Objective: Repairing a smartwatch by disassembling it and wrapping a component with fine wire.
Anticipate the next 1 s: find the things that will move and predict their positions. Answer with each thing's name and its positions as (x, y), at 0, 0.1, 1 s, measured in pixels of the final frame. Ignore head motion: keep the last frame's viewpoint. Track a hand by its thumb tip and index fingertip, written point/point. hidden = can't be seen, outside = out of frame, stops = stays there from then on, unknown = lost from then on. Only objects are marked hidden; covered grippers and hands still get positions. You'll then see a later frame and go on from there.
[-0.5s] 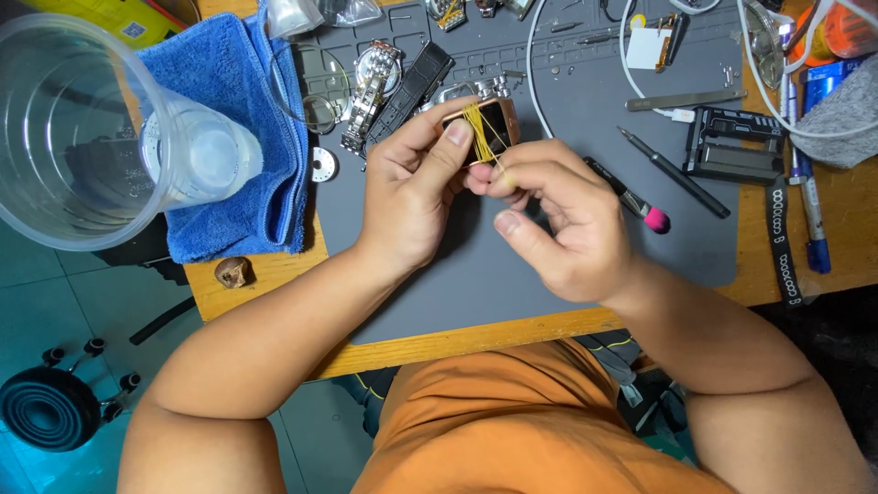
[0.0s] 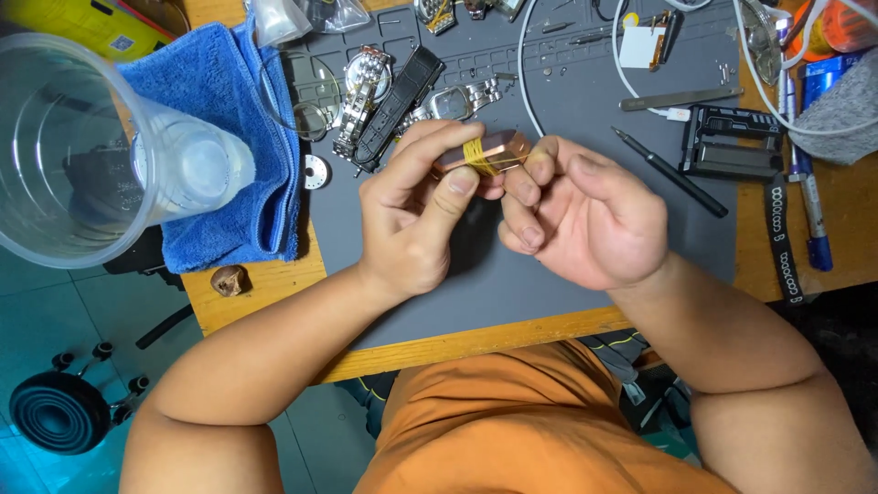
rose-gold smartwatch body: (483, 152) (490, 162) (489, 185)
thin yellow rubber band: (480, 155) (490, 164) (483, 183)
left hand: (466, 174)/(477, 133) (477, 181)/(488, 144) (491, 193)/(507, 161)
right hand: (571, 165)/(545, 185) (563, 167)/(554, 183) (546, 170)/(540, 177)

